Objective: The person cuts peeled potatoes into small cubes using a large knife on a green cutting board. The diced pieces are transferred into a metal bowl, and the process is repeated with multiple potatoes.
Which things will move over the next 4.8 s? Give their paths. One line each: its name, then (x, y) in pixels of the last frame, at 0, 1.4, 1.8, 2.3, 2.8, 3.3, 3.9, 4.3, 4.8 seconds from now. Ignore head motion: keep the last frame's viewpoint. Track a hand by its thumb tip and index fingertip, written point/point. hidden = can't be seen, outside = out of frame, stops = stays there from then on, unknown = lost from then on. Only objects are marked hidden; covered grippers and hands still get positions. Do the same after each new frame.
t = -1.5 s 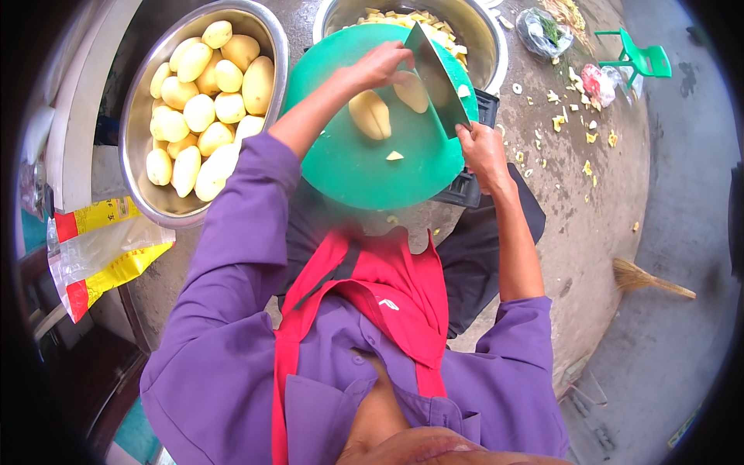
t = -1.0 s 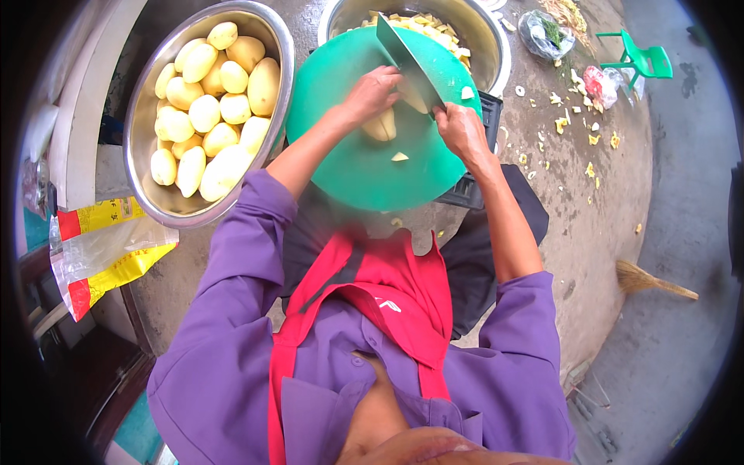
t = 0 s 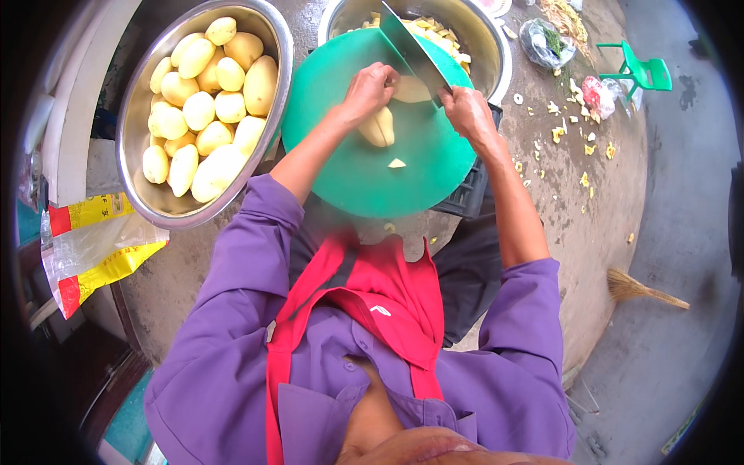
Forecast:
large steel cleaver: (414, 52) (395, 71) (368, 80) (362, 72) (346, 89) (344, 93) (469, 78) (475, 51) (414, 95)
sliced peeled potato: (377, 127) (372, 128) (363, 128) (358, 126) (356, 130) (348, 131) (412, 83) (433, 35) hidden
left hand: (393, 87)/(395, 77) (369, 145)/(367, 109) (362, 138)/(355, 108) (356, 138)/(346, 113) (354, 136)/(347, 119) (351, 143)/(333, 123) (421, 101)/(397, 54) (431, 16)/outside (197, 90)/(192, 80)
right hand: (440, 90)/(448, 99) (424, 118)/(429, 130) (400, 125)/(408, 136) (390, 120)/(399, 133) (379, 138)/(390, 148) (373, 141)/(382, 156) (469, 123)/(464, 128) (475, 93)/(472, 105) (473, 121)/(475, 124)

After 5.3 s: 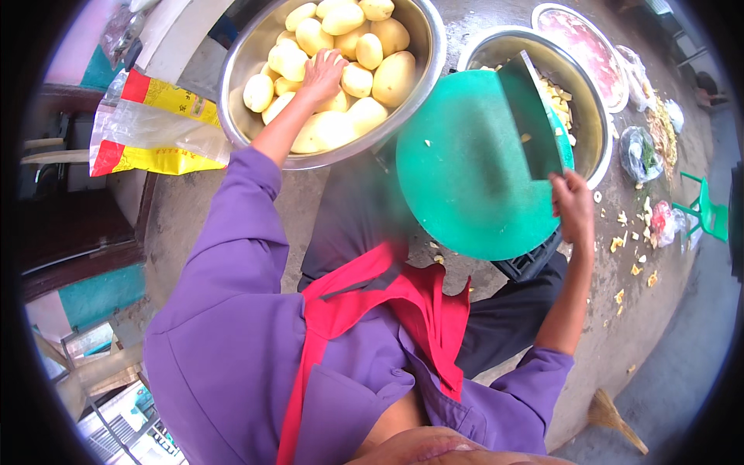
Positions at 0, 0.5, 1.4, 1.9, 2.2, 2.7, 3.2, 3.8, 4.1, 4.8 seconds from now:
large steel cleaver: (532, 116) (502, 143) (518, 130) (503, 129) (490, 132) (489, 137) (499, 139) (521, 151) (509, 144) (505, 144)
round peeled potato: (327, 70) (352, 57) (476, 159) (476, 149) (473, 155) (473, 158) (484, 160) (473, 146) (482, 156) (482, 155)
left hand: (337, 83)/(344, 62) (372, 68)/(346, 36) (477, 163)/(464, 139) (480, 153)/(469, 119) (476, 163)/(462, 139) (476, 165)/(466, 138) (492, 166)/(490, 142) (468, 129)/(470, 119) (481, 153)/(477, 133) (488, 155)/(476, 137)
right hand: (552, 177)/(548, 182) (508, 205)/(507, 199) (504, 198)/(499, 206) (502, 192)/(502, 199) (489, 187)/(483, 206) (486, 194)/(483, 203) (489, 199)/(485, 206) (496, 209)/(489, 217) (503, 212)/(500, 215) (504, 209)/(500, 220)

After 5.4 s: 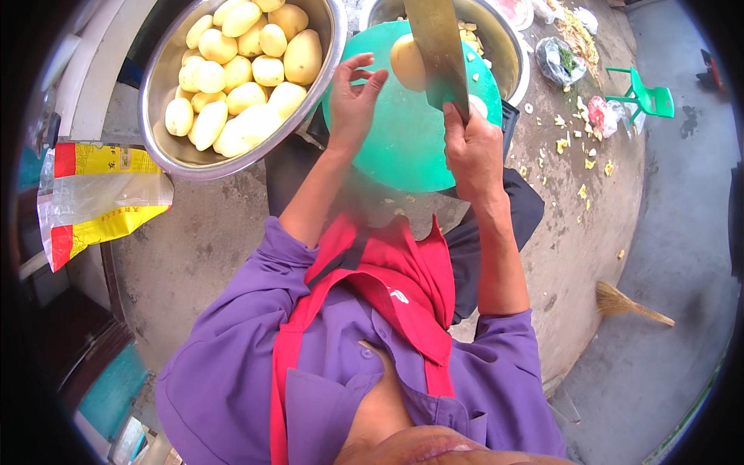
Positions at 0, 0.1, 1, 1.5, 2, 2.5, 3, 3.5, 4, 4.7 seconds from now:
large steel cleaver: (439, 52) (415, 58) (460, 80) (444, 82) (436, 56) (451, 43) (462, 55) (531, 69) (481, 64) (459, 56)
round peeled potato: (410, 63) (405, 89) (429, 93) (421, 95) (420, 93) (419, 93) (424, 94) (431, 93) stops
thick peeled potato slice: (478, 107) (478, 107) (478, 107) (478, 107) (478, 107) (478, 107) (478, 107) (476, 107) (467, 85) (454, 86)
left hand: (387, 77)/(369, 64) (395, 87)/(372, 70) (423, 100)/(407, 70) (416, 97)/(396, 81) (414, 100)/(399, 82) (407, 99)/(392, 84) (413, 99)/(398, 82) (458, 111)/(479, 95) (443, 88)/(466, 78) (439, 77)/(444, 75)
right hand: (445, 109)/(444, 116) (430, 119)/(432, 126) (466, 124)/(461, 135) (452, 128)/(452, 140) (445, 107)/(445, 120) (456, 93)/(452, 102) (469, 108)/(466, 124) (528, 117)/(521, 128) (493, 110)/(493, 116) (472, 99)/(474, 115)

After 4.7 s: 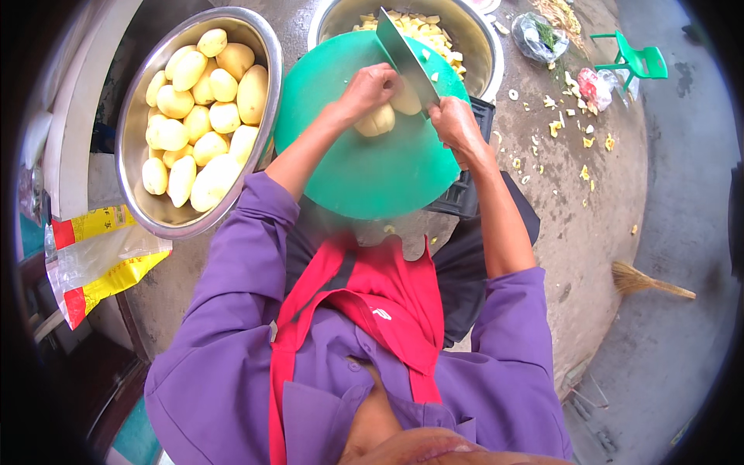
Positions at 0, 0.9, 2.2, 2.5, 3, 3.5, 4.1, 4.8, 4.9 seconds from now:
large steel cleaver: (407, 60) (428, 56) (416, 37) (401, 37) (383, 51) (372, 55) (413, 68) (370, 70) (370, 67)
thick peeled potato slice: (406, 96) (413, 86) (397, 81) stops
left hand: (392, 87)/(398, 84) (389, 71)/(390, 57) (387, 86)/(383, 68) (384, 85)/(380, 72) (379, 79)/(375, 67) (359, 129)/(384, 98) (370, 139)/(399, 98) (373, 144)/(364, 99) (378, 142)/(364, 98)
right hand: (430, 106)/(436, 121) (443, 103)/(444, 120) (429, 71)/(433, 85) (423, 75)/(429, 94) (409, 90)/(416, 105) (399, 95)/(405, 107) (432, 120)/(434, 136) (395, 116)/(398, 126) (397, 115)/(399, 126)

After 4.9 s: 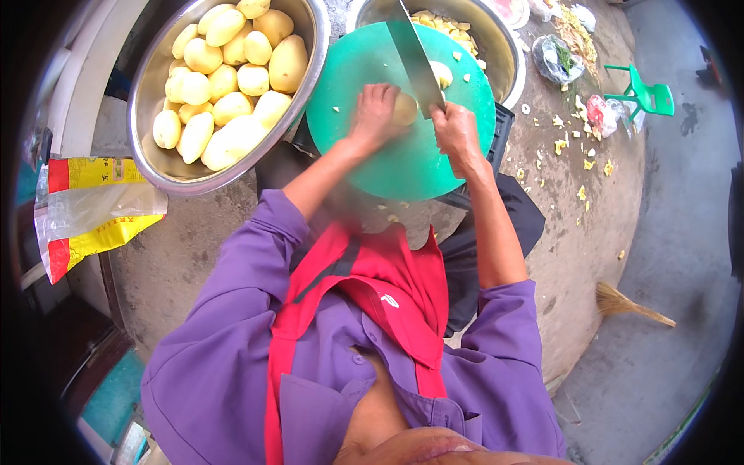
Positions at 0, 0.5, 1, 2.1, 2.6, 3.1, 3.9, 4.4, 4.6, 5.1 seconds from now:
large steel cleaver: (415, 58) (395, 70) (392, 60) (513, 66) (499, 58) (462, 47) (436, 48) (445, 48) (454, 55) (437, 84)
round peeled potato: (401, 108) (393, 110) (389, 110) (430, 87) (442, 29) hidden hidden hidden hidden hidden
large oval peeled potato: (288, 64) (288, 64) (288, 64) (288, 64) (288, 64) (288, 64) (292, 54) (272, 45) (336, 46) (401, 103)
left hand: (404, 131)/(401, 86) (389, 122)/(383, 98) (387, 121)/(378, 100) (439, 106)/(433, 63) (445, 5)/outside (286, 72)/(270, 53) (300, 73)/(281, 41) (252, 51)/(260, 42) (308, 57)/(315, 42) (389, 98)/(363, 79)
right hand: (433, 107)/(431, 118) (421, 116)/(425, 125) (417, 109)/(421, 122) (502, 107)/(497, 119) (496, 101)/(493, 111) (485, 89)/(489, 101) (462, 91)/(465, 106) (462, 91)/(462, 103) (462, 100)/(461, 108) (442, 134)/(437, 139)

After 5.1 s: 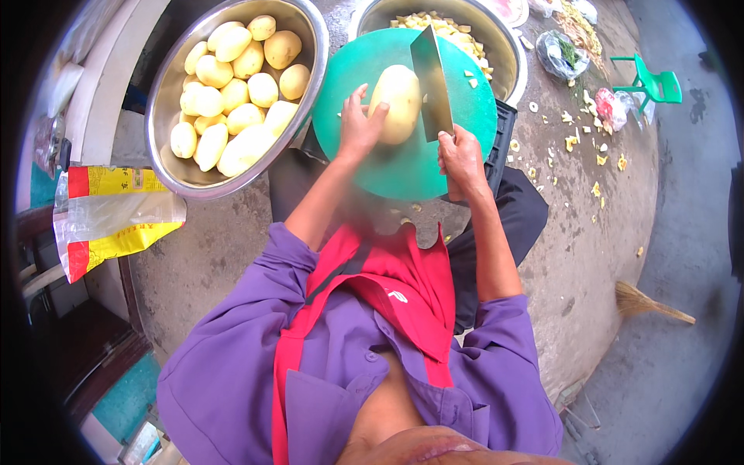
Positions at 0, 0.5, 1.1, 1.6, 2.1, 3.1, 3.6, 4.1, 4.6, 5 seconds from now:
large steel cleaver: (431, 84) (430, 75) (414, 76) (501, 65) (398, 85) (438, 84) (385, 89) (394, 89) (384, 107) (380, 83)
large oval peeled potato: (395, 105) (380, 103) (379, 102) (392, 43) (379, 114) (323, 82) (357, 108) (354, 115) stops
left hand: (387, 101)/(363, 86) (384, 97)/(351, 89) (386, 99)/(355, 89) (425, 53)/(368, 8) (376, 99)/(349, 87) (357, 44)/(325, 17) (377, 102)/(351, 86) unknown
right hand: (440, 132)/(436, 138) (440, 135)/(436, 141) (429, 127)/(428, 141) (479, 124)/(474, 135) (417, 136)/(420, 141) (422, 146)/(429, 149) (403, 150)/(408, 162) (412, 143)/(415, 148) (410, 169)/(416, 176) (399, 144)/(406, 153)

